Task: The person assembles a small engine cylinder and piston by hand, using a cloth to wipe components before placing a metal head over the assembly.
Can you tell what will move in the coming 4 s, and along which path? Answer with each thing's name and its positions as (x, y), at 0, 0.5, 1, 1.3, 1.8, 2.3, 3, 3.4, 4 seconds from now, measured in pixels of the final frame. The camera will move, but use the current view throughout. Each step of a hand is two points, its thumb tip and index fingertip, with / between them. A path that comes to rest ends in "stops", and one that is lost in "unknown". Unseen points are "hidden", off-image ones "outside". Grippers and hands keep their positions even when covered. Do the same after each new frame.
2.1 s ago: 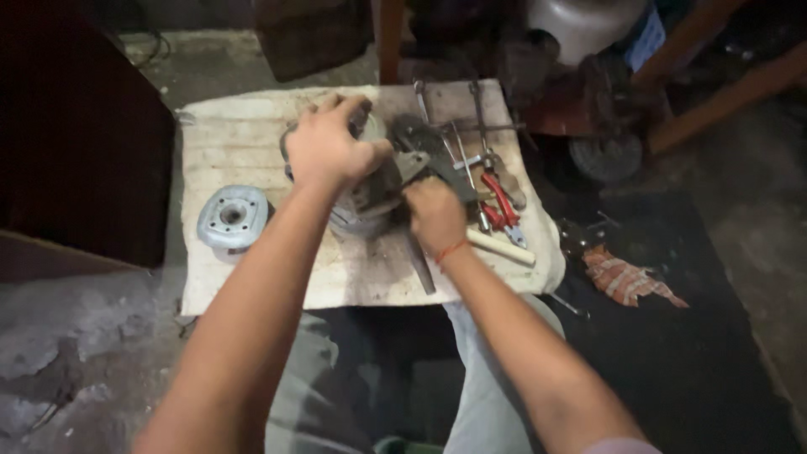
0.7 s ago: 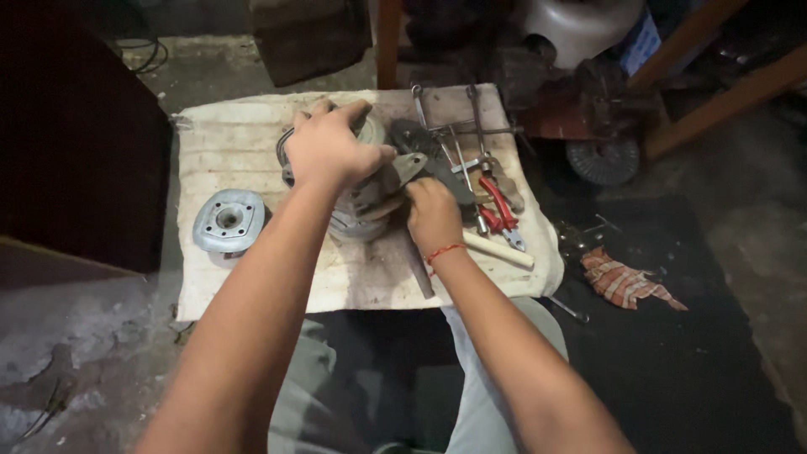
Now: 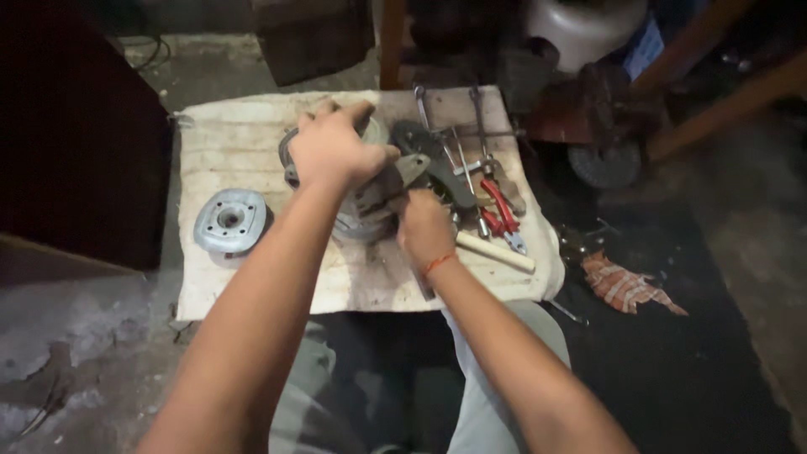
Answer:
right hand: (400, 221)/(390, 212) (388, 220)/(386, 217) (385, 219)/(380, 215) (391, 209)/(386, 209) (393, 215)/(391, 209) (395, 213)/(388, 211) (393, 216)/(387, 210) (391, 213)/(390, 207) (380, 221)/(366, 211)

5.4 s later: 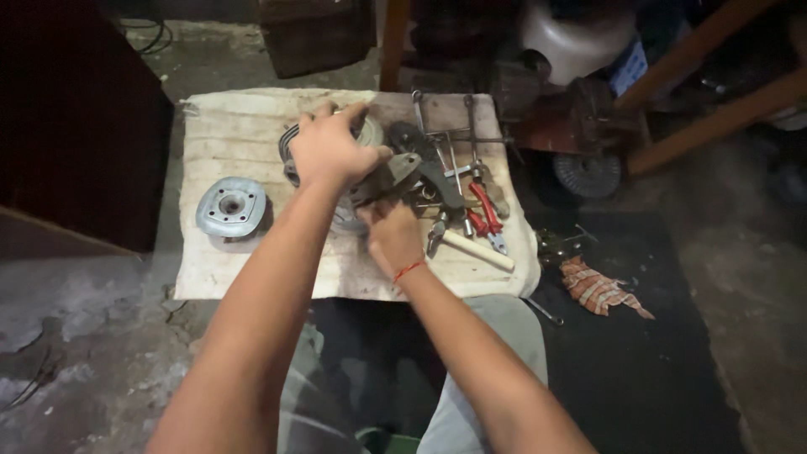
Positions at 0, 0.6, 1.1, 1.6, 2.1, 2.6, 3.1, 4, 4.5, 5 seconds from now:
right hand: (374, 213)/(377, 210) (390, 230)/(391, 197) (385, 249)/(388, 198) (403, 202)/(395, 193) (397, 224)/(390, 199) (404, 216)/(393, 200) (393, 211)/(399, 200) (389, 223)/(383, 210) (393, 224)/(387, 201) (390, 232)/(389, 206)

